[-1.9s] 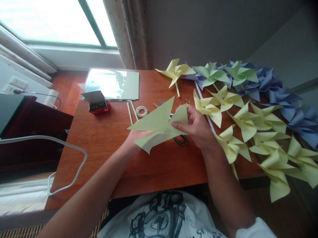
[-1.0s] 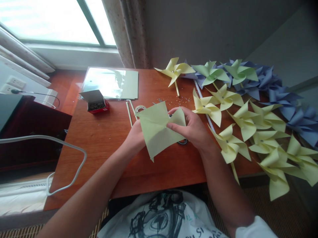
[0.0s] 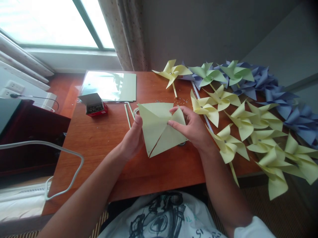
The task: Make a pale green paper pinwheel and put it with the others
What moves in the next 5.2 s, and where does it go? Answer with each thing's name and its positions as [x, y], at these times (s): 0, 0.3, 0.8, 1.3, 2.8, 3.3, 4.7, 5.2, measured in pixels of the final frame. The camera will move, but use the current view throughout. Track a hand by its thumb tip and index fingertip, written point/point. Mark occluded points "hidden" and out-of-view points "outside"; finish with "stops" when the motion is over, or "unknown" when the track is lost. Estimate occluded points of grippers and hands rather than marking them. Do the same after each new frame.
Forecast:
pale green paper pinwheel: [161, 126] [161, 126] [157, 123] [156, 117] [154, 119] [156, 120] [152, 123] [152, 123]
left hand: [142, 112]/[165, 117] [159, 125]/[161, 119] [154, 120]/[155, 118] [152, 119]/[151, 120] [152, 119]/[155, 115] [154, 118]/[159, 114] [159, 123]/[160, 119] [159, 123]/[162, 119]
right hand: [167, 123]/[171, 113] [167, 123]/[168, 115] [177, 121]/[176, 115] [142, 147]/[143, 142] [161, 127]/[158, 128] [166, 122]/[161, 123] stops

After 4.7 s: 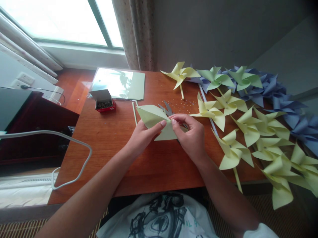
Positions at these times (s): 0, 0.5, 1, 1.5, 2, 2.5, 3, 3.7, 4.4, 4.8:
pale green paper pinwheel: [160, 122] [161, 122] [161, 120] [158, 118] [159, 119] [159, 119] [160, 117] [161, 118] [162, 118] [166, 118]
left hand: [168, 122]/[168, 118] [168, 122]/[170, 118] [177, 139]/[175, 124] [167, 126]/[167, 123] [166, 124]/[164, 119] [161, 119]/[161, 114] [167, 123]/[164, 118] [169, 126]/[165, 120] [170, 126]/[167, 122] [166, 123]/[164, 118]
right hand: [174, 121]/[170, 120] [174, 121]/[171, 120] [176, 120]/[173, 120] [173, 122]/[170, 122] [172, 123]/[169, 123] [177, 133]/[167, 129] [168, 131]/[168, 129] [169, 126]/[170, 128] [170, 126]/[171, 127] [187, 111]/[190, 107]

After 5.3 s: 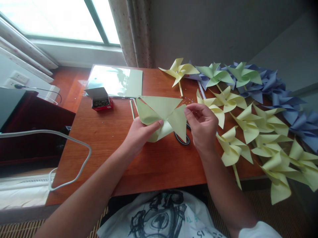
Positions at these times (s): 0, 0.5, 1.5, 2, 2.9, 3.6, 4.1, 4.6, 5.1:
pale green paper pinwheel: [164, 118] [159, 117] [157, 115] [171, 125] [164, 123] [164, 123] [167, 121] [166, 124] [167, 125]
left hand: [165, 121]/[163, 117] [166, 122]/[164, 115] [168, 122]/[166, 117] [167, 133]/[164, 139] [166, 127]/[164, 130] [171, 128]/[168, 124] [167, 125]/[166, 120] [168, 128]/[167, 125] [169, 129]/[168, 125]
right hand: [185, 110]/[187, 108] [170, 123]/[164, 123] [171, 125]/[163, 125] [176, 120]/[179, 97] [171, 124]/[170, 122] [171, 122]/[168, 121] [183, 111]/[181, 112] [170, 129]/[169, 124] [169, 131]/[170, 127]

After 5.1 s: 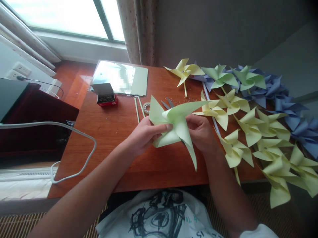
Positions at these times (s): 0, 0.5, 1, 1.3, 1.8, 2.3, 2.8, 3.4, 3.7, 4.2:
pale green paper pinwheel: [173, 124] [176, 127] [177, 128] [175, 125] [173, 124] [165, 117] [167, 118] [167, 117] stops
left hand: [175, 127]/[174, 124] [176, 132]/[179, 127] [177, 133]/[180, 126] [174, 127]/[177, 122] [174, 126]/[174, 119] [170, 119]/[165, 120] [172, 122]/[169, 121] [171, 121]/[168, 123] [169, 119]/[165, 119] [172, 121]/[168, 122]
right hand: [175, 129]/[175, 125] [176, 135]/[177, 130] [176, 134]/[178, 127] [175, 132]/[176, 129] [181, 118]/[182, 119] [175, 128]/[176, 128] [174, 124]/[173, 123] [176, 123]/[175, 123] [175, 125]/[175, 124] [174, 122]/[174, 122]

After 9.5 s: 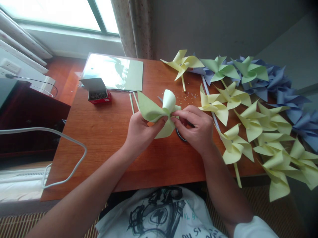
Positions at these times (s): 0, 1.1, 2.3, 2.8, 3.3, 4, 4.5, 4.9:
pale green paper pinwheel: [163, 114] [169, 116] [173, 129] [173, 129] [168, 119] [165, 119] stops
left hand: [169, 119]/[166, 118] [170, 120]/[166, 114] [171, 128]/[176, 124] [172, 128]/[172, 126] [174, 125]/[167, 124] [174, 124]/[166, 122] [174, 124]/[166, 121] [174, 123]/[167, 119]
right hand: [174, 117]/[170, 117] [202, 99]/[184, 104] [187, 127]/[178, 127] [177, 127]/[174, 126] [170, 123]/[170, 119] stops

